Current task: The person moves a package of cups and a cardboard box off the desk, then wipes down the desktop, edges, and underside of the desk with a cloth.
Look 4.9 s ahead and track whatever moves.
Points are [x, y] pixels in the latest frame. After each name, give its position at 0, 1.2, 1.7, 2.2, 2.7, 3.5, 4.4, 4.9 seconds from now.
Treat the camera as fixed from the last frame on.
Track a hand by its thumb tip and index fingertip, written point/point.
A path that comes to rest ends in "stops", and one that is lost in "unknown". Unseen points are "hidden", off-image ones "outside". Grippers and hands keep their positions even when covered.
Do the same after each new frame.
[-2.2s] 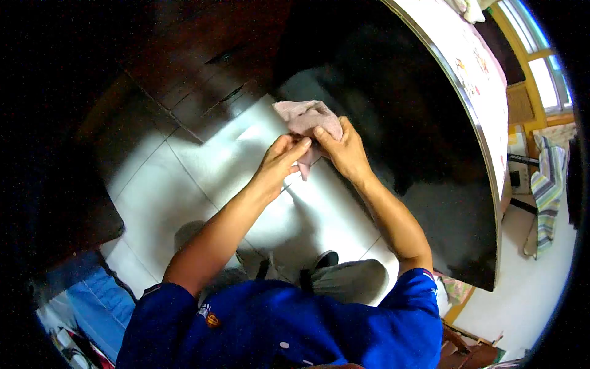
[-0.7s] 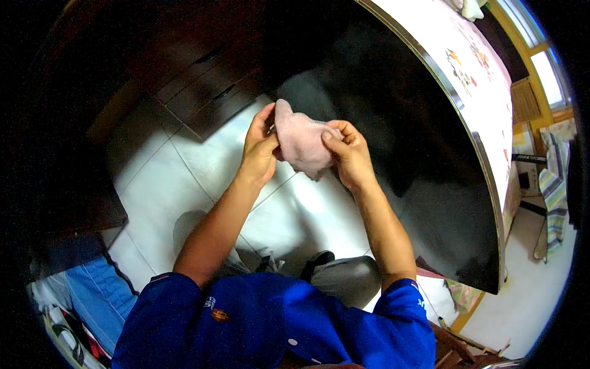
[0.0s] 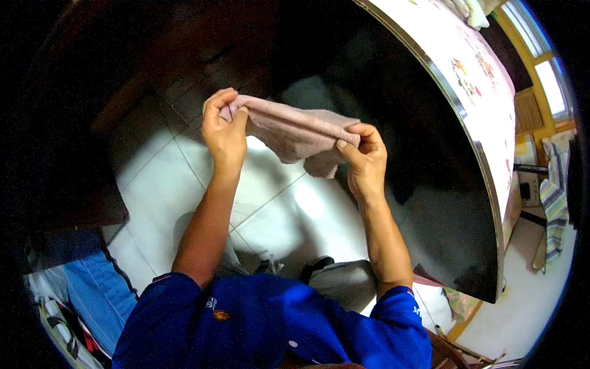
pink cleaning cloth: [293, 129] [343, 24] [335, 21] [409, 94] [476, 273] [466, 284] [411, 178] [439, 277]
left hand: [244, 111]/[235, 97] [390, 58]/[384, 43] [367, 47]/[358, 30] [433, 117]/[426, 94] [470, 284]/[487, 280] [472, 296]/[469, 292] [398, 158]/[415, 187] [447, 289]/[457, 282]
right hand: [338, 141]/[343, 129] [468, 132]/[478, 121] [465, 136]/[476, 125] [471, 152]/[482, 137] [502, 292]/[496, 283] [494, 295]/[496, 286] [496, 267]/[499, 261] [488, 259]/[499, 259]

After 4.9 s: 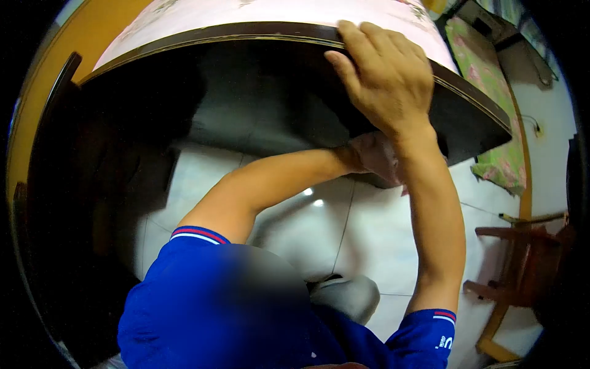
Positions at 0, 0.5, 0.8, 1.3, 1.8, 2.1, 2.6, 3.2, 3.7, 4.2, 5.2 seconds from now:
pink cleaning cloth: [376, 155] [181, 115] [161, 124] [296, 151] [342, 152] [182, 113] [263, 132] [175, 129] [292, 160] [286, 145] [378, 181]
left hand: [406, 161]/[416, 141] [194, 112]/[185, 100] [161, 104]/[157, 107] [310, 157]/[294, 151] [344, 141]/[358, 133] [188, 121]/[185, 114] [269, 140]/[269, 128] [185, 127]/[176, 122] [301, 156]/[291, 141] [277, 122]/[302, 121] [373, 80]/[413, 55]
right hand: [332, 56]/[347, 32] [335, 47]/[342, 21] [330, 44]/[337, 20] [330, 67]/[347, 44] [302, 61]/[308, 37] [323, 34]/[324, 10] [310, 12]/outside outside outside [310, 152]/[311, 143] [366, 176]/[379, 163]

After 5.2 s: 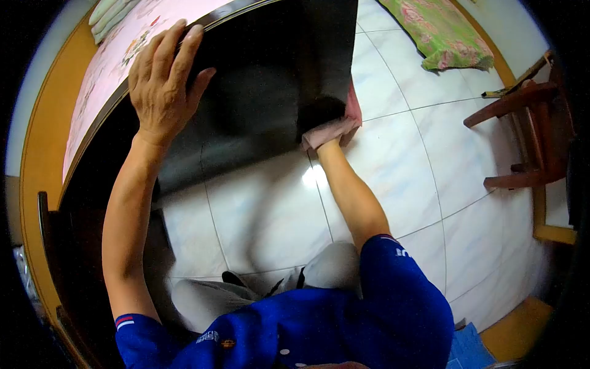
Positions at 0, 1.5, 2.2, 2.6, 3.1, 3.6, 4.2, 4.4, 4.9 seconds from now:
pink cleaning cloth: [330, 133] [308, 57] [321, 65] [294, 130] [290, 133] [276, 121] [266, 129] [271, 156] [308, 145]
left hand: [204, 67]/[198, 28] [208, 66]/[202, 29] [205, 67]/[200, 30] [202, 67]/[196, 31] [202, 64]/[190, 30] [197, 61]/[190, 29] [197, 57]/[191, 31] stops
right hand: [315, 136]/[323, 116] [257, 88]/[271, 56] [273, 91]/[281, 78] [274, 137]/[275, 124] [272, 140]/[275, 124] [259, 131]/[252, 120] [268, 134]/[263, 118] [275, 161]/[268, 155] [312, 127]/[324, 122]

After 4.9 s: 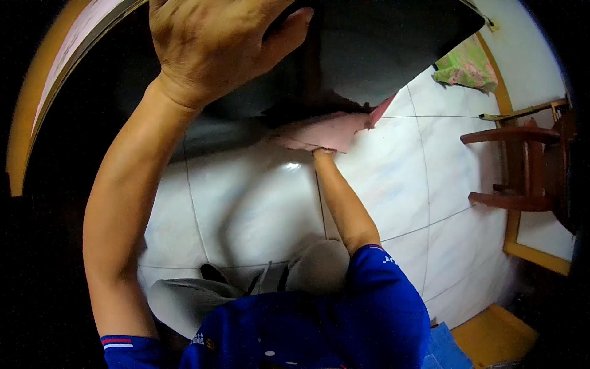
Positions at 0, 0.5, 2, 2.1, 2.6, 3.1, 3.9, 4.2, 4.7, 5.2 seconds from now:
pink cleaning cloth: [323, 132] [320, 131] [165, 165] [146, 169] [203, 147] [212, 135] [171, 117] [167, 131] [134, 154] [109, 172]
left hand: outside outside [106, 218]/[102, 209] [102, 218]/[98, 210] [104, 207]/[101, 199] [126, 198]/[124, 189] [130, 210]/[128, 199] [134, 220]/[131, 206] [153, 220]/[153, 207] [130, 157]/[125, 152]
right hand: [331, 115]/[344, 111] [318, 108]/[326, 109] [151, 159]/[153, 157] [145, 167]/[148, 166] [181, 125]/[183, 129] [223, 128]/[227, 131] [154, 131]/[149, 114] [161, 143]/[149, 125] [126, 154]/[118, 128] [93, 201]/[84, 184]

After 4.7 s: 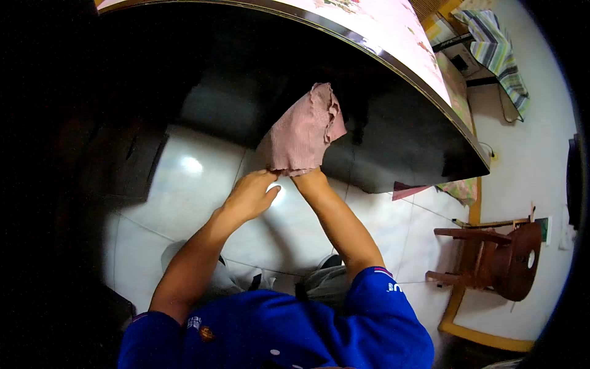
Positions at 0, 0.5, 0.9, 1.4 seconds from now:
pink cleaning cloth: [302, 132] [258, 122] [315, 100] [195, 120]
left hand: [276, 189]/[276, 179] [300, 131]/[293, 123] [294, 74]/[289, 76] [204, 109]/[199, 112]
right hand: [283, 123]/[300, 102] [333, 150]/[334, 132] [365, 59]/[373, 33] [363, 56]/[365, 31]

